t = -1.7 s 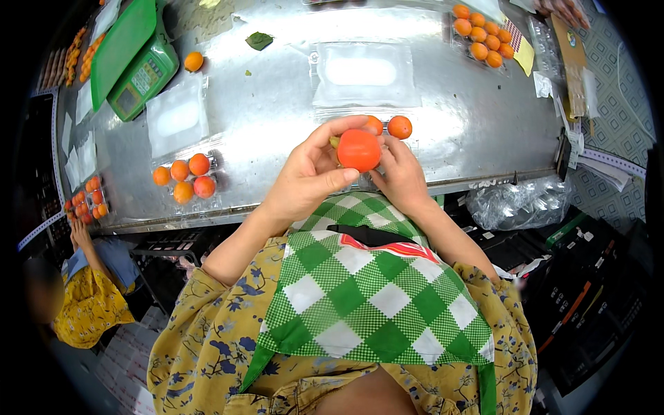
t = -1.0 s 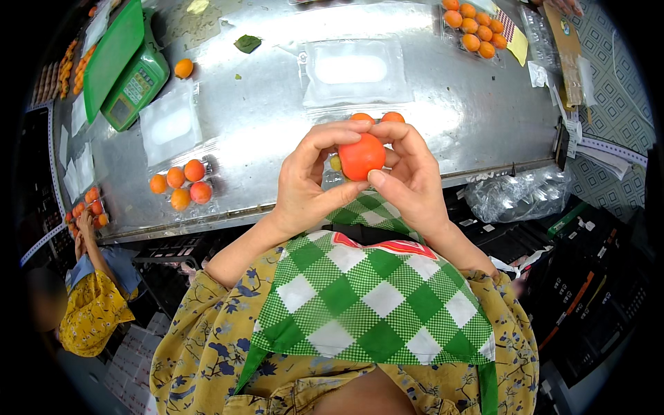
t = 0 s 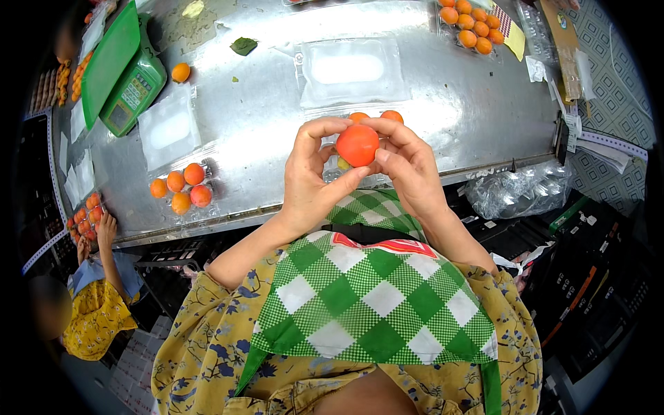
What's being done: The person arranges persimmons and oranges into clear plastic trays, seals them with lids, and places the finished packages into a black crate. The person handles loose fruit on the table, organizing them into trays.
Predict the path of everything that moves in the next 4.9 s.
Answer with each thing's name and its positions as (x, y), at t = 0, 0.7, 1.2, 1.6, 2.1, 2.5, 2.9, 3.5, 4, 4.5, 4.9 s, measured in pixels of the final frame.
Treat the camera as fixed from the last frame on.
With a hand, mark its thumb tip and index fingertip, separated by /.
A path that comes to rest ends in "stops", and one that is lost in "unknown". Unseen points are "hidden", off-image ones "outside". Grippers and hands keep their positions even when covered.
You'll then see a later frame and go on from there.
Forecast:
red-orange persimmon: (357, 145) (359, 152) (368, 174) (441, 135) (445, 146) (461, 136) (489, 133) (512, 153) (506, 145) (515, 150) (537, 130)
clear plastic clamshell tray: (575, 79) (575, 79) (575, 79) (575, 79) (580, 74) (581, 72) (532, 96) (561, 105) (529, 98) (532, 103) (532, 103)
left hand: (363, 170)/(345, 127) (353, 162)/(341, 117) (352, 159)/(369, 143) (399, 150)/(398, 127) (448, 122)/(442, 121) (467, 113)/(457, 113) (497, 109)/(490, 114) (520, 137)/(506, 132) (520, 126)/(505, 124) (522, 118)/(505, 117) (511, 107)/(492, 102)
right hand: (375, 151)/(365, 124) (371, 176)/(368, 127) (369, 202)/(371, 156) (434, 158)/(442, 120) (553, 67)/(562, 65) (556, 88)/(557, 87) (525, 155)/(525, 152) (523, 156)/(526, 128) (521, 84)/(525, 82) (513, 164)/(520, 134) (534, 133)/(536, 122)

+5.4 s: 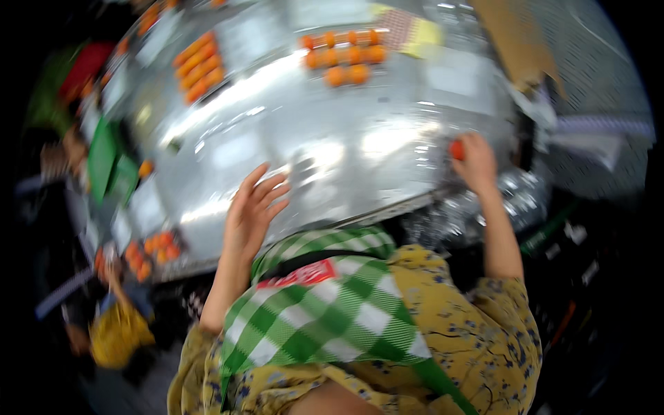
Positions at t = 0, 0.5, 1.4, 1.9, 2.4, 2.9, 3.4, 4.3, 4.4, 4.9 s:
clear clamshell tray with three persimmons: (244, 176) (244, 176) (251, 181) (355, 136) (375, 138) (360, 140) stops
clear clamshell tray with a dozen persimmons: (225, 52) (225, 52) (225, 52) (225, 52) (226, 54) (223, 161) (242, 180) (237, 189) (240, 183) (209, 190)
left hand: (243, 188)/(264, 168) (218, 230)/(213, 222) (241, 228)/(231, 215) (265, 175)/(267, 166) (201, 104)/(203, 106) (266, 213)/(275, 216) (204, 215)/(200, 203) (243, 205)/(216, 169) (242, 199)/(213, 168) (191, 193)/(212, 174)
right hand: (458, 159)/(460, 142) (462, 156)/(460, 135) (266, 163)/(272, 140) (382, 133)/(386, 125) (410, 142)/(429, 121) (275, 194)/(278, 169) (286, 210)/(295, 189) (263, 199)/(272, 198) (257, 192)/(271, 189) (222, 223)/(215, 221)

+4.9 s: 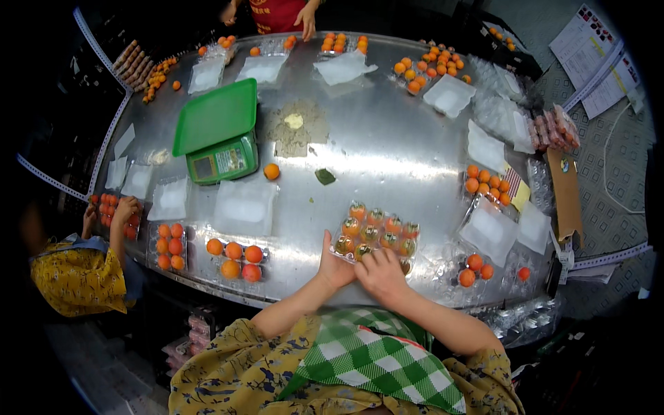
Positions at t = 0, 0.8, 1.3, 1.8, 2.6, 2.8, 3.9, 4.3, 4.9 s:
clear clamshell tray with a dozen persimmons: (377, 239) (364, 245) (380, 234) (373, 233) (364, 242) stops
reddish-orange persimmon: hidden hidden (348, 238) (341, 225) (341, 225) (341, 225) (343, 237) (347, 247) (331, 249)
orange persimmon: hidden hidden (395, 207) (392, 215) (392, 215) (392, 215) (399, 227) (400, 238) (400, 245)
left hand: (326, 229)/(363, 226) (322, 246)/(337, 242) (368, 171)/(362, 173) (375, 291)/(387, 269) (345, 290)/(350, 279) (336, 244)/(330, 226) (335, 236)/(343, 220) (334, 246)/(350, 236) (329, 254)/(330, 238)
right hand: (365, 274)/(365, 268) (373, 239)/(381, 216) (409, 273)/(399, 273) (387, 310)/(389, 304) (401, 279)/(408, 261) (396, 243)/(408, 223) (417, 232)/(392, 228) (419, 244)/(399, 239) (399, 259)/(406, 245)

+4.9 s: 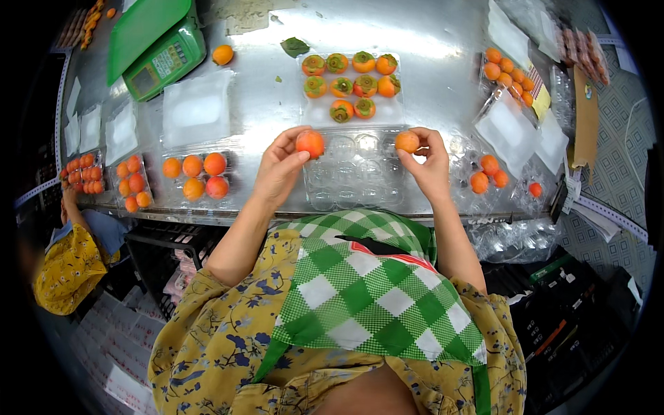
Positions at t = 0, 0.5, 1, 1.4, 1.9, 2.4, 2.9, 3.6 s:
orange persimmon: (407, 142) (393, 146) (392, 145) hidden hidden hidden hidden hidden
orange persimmon: (341, 111) (341, 111) (341, 111) (344, 109) (339, 116) (342, 136) (341, 142) (346, 150)
orange persimmon: (364, 108) (364, 108) (364, 108) (365, 107) (394, 115) (404, 146) (403, 151) (380, 145)
left hand: (307, 153)/(308, 128) (316, 165)/(315, 142) (318, 166)/(318, 140) (346, 125)/(338, 102) (328, 121)/(335, 102) (329, 145)/(340, 119) (344, 160)/(340, 129) (339, 161)/(350, 138)
right hand: (401, 153)/(410, 134) (396, 157)/(401, 136) (394, 156)/(396, 134) (363, 119)/(375, 98) (414, 114)/(388, 97) (423, 140)/(394, 127) (394, 157)/(397, 133) (375, 157)/(380, 133)

